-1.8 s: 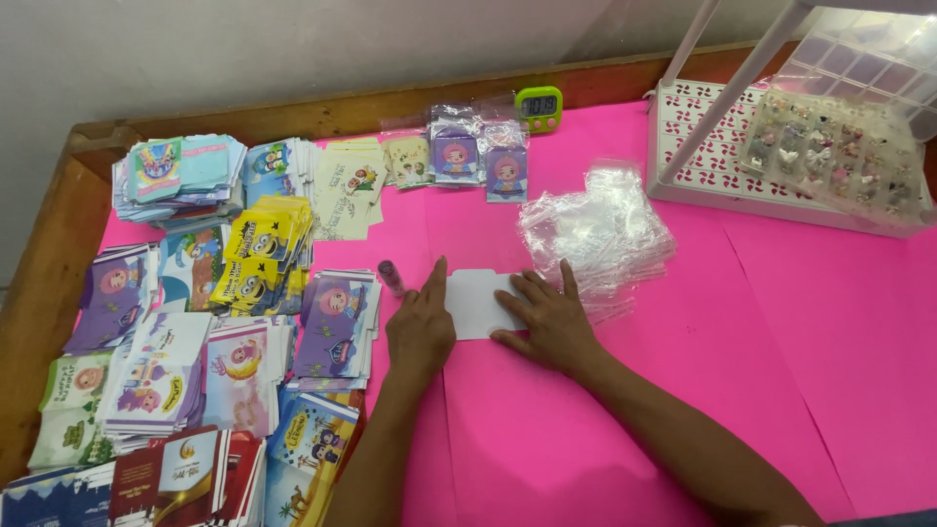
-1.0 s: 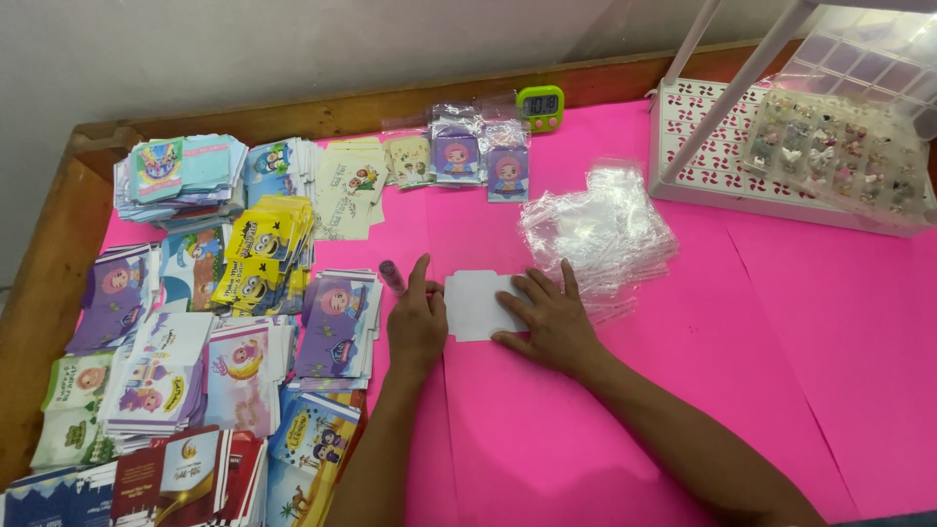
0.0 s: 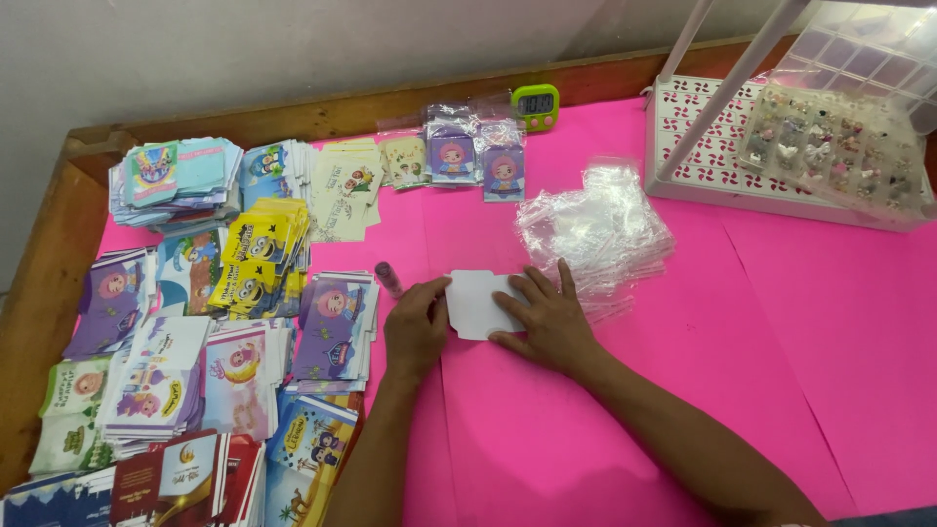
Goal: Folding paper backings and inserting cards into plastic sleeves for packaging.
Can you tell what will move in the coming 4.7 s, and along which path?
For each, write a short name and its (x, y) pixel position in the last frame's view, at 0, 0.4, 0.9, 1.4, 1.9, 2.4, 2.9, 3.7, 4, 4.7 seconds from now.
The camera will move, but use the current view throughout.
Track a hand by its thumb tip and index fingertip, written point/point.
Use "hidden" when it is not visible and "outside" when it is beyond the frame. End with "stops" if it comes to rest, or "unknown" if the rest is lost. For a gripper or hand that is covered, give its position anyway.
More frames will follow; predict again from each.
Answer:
left hand: (442, 299)/(449, 282) (444, 298)/(447, 284) (446, 299)/(449, 281) (455, 298)/(456, 292) (459, 300)/(454, 296) (451, 307)/(454, 294) (453, 309)/(459, 299) (450, 293)/(455, 278) (456, 310)/(457, 277) (457, 329)/(464, 289)
right hand: (490, 338)/(498, 296) (494, 334)/(475, 322) (492, 338)/(462, 327) (494, 337)/(463, 327) (499, 338)/(464, 325) (498, 335)/(464, 328) (499, 342)/(463, 329) (494, 341)/(464, 327) (493, 339)/(466, 327) (485, 345)/(482, 319)

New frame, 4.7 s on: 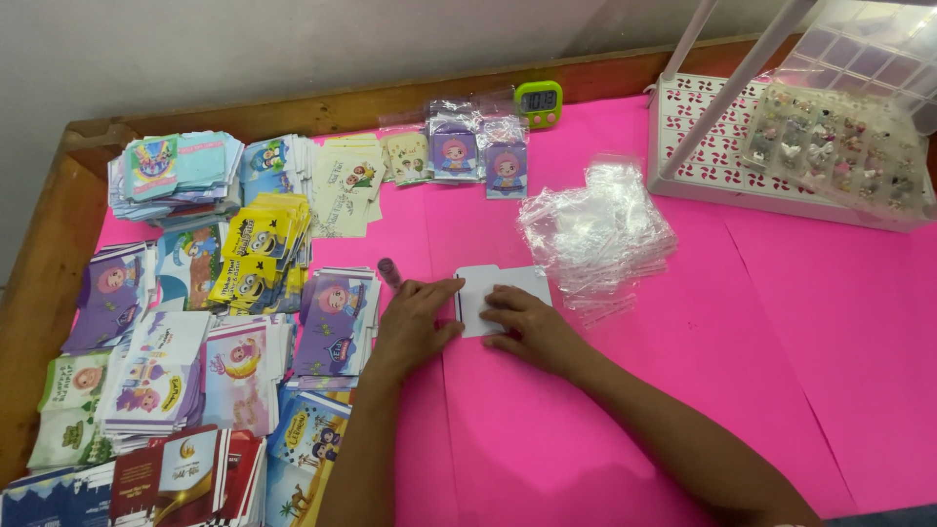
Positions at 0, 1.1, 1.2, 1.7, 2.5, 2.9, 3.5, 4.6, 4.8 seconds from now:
left hand: (457, 326)/(465, 285) (461, 320)/(459, 315) (461, 319)/(459, 316) (471, 330)/(468, 323) (468, 321)/(465, 321) (466, 318)/(469, 314) (464, 316)/(470, 299) (464, 319)/(460, 277) (465, 318)/(462, 278)
right hand: (486, 342)/(483, 315) (491, 331)/(488, 316) (490, 329)/(487, 316) (486, 328)/(485, 316) (491, 324)/(496, 319) (493, 318)/(491, 313) (494, 316)/(488, 322) (507, 334)/(504, 323) (513, 334)/(507, 324)

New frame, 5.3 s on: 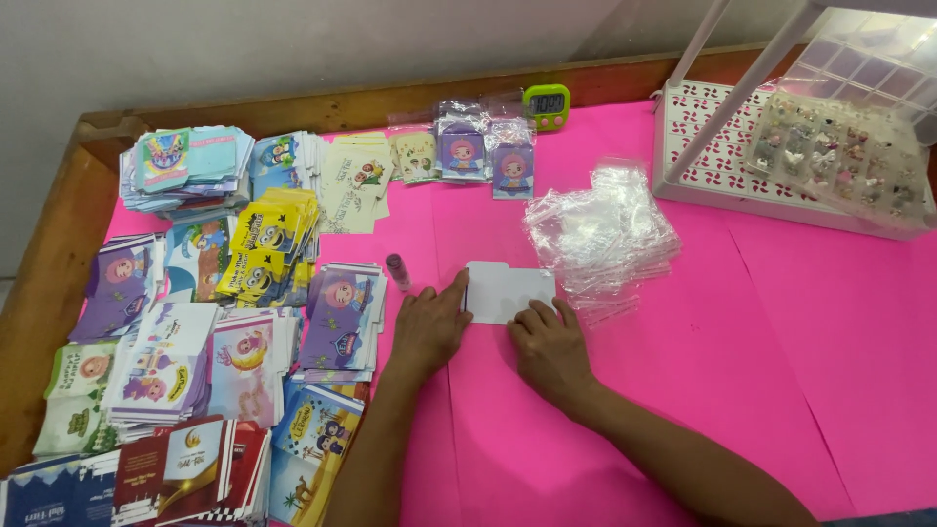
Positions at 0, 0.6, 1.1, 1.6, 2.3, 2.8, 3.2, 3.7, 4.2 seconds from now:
left hand: (467, 314)/(465, 275) (461, 311)/(474, 275) (462, 314)/(472, 277) (462, 317)/(467, 279) (463, 317)/(472, 283) (463, 315)/(472, 286) (455, 310)/(474, 284) (473, 314)/(493, 308) (477, 314)/(494, 310)
right hand: (516, 330)/(513, 327) (524, 327)/(511, 322) (503, 323)/(539, 273) (506, 334)/(536, 295) (504, 334)/(520, 289) (531, 321)/(525, 306) (524, 320)/(527, 305) (514, 312)/(529, 271) (515, 309)/(531, 268)

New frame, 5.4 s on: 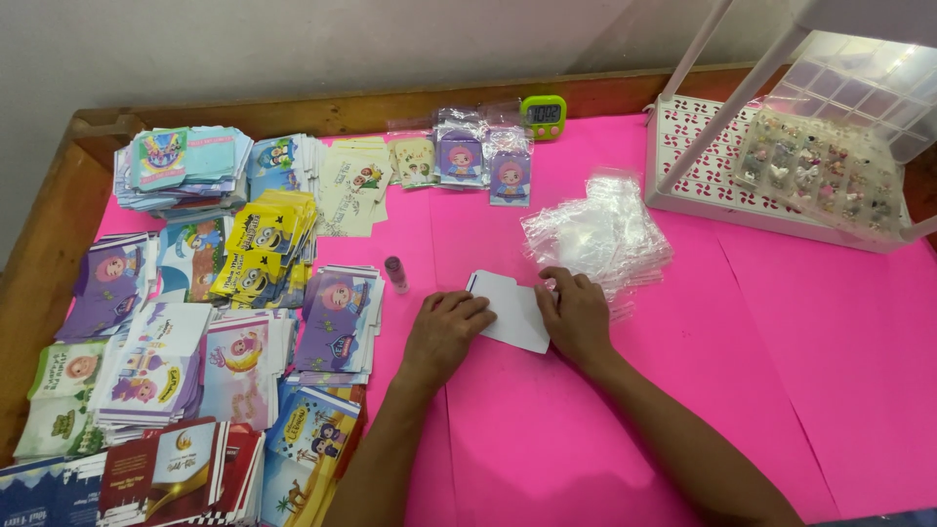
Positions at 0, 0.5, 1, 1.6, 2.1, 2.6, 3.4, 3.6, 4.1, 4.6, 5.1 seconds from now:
purple and white paper envelope: (508, 312) (501, 307) (488, 307) (485, 312) (495, 302) (493, 301) (491, 297) (489, 297) (493, 300) stops
left hand: (476, 319)/(489, 319) (454, 309)/(477, 286) (458, 314)/(472, 282) (455, 315)/(467, 278) (464, 316)/(471, 281) (465, 318)/(472, 279) (466, 318)/(474, 282) (468, 317)/(476, 285) (473, 320)/(481, 290) (475, 320)/(482, 290) (477, 318)/(475, 309)
right hand: (540, 286)/(543, 278) (552, 296)/(542, 279) (510, 317)/(527, 274) (484, 346)/(485, 309) (491, 330)/(498, 288) (485, 344)/(495, 285) (492, 315)/(491, 271) (490, 315)/(490, 271) (513, 308)/(491, 277) (500, 304)/(505, 288) (518, 331)/(505, 288)

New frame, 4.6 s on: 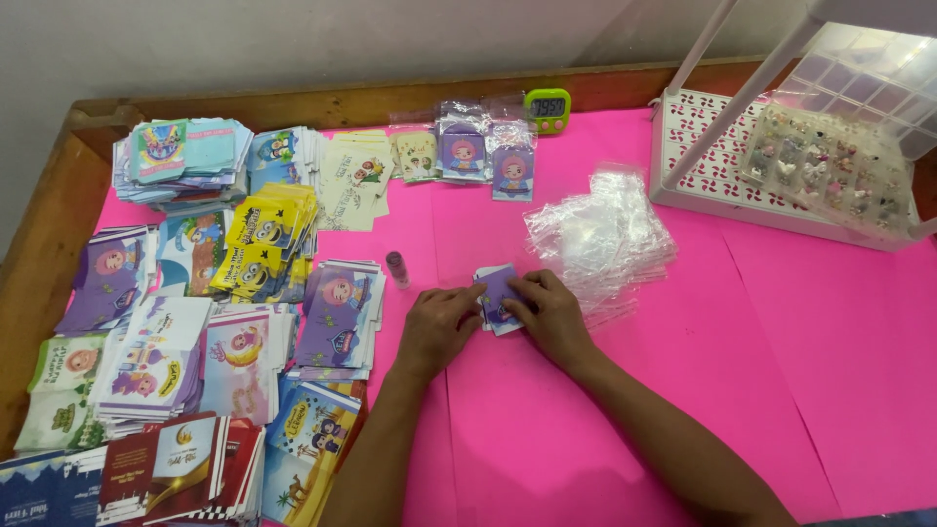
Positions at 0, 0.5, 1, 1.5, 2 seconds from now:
left hand: (478, 316)/(485, 287) (480, 314)/(478, 305) (477, 316)/(485, 282) stops
right hand: (503, 301)/(508, 285) (521, 328)/(509, 284) (511, 318)/(510, 297) (509, 324)/(505, 304) (507, 328)/(502, 312)

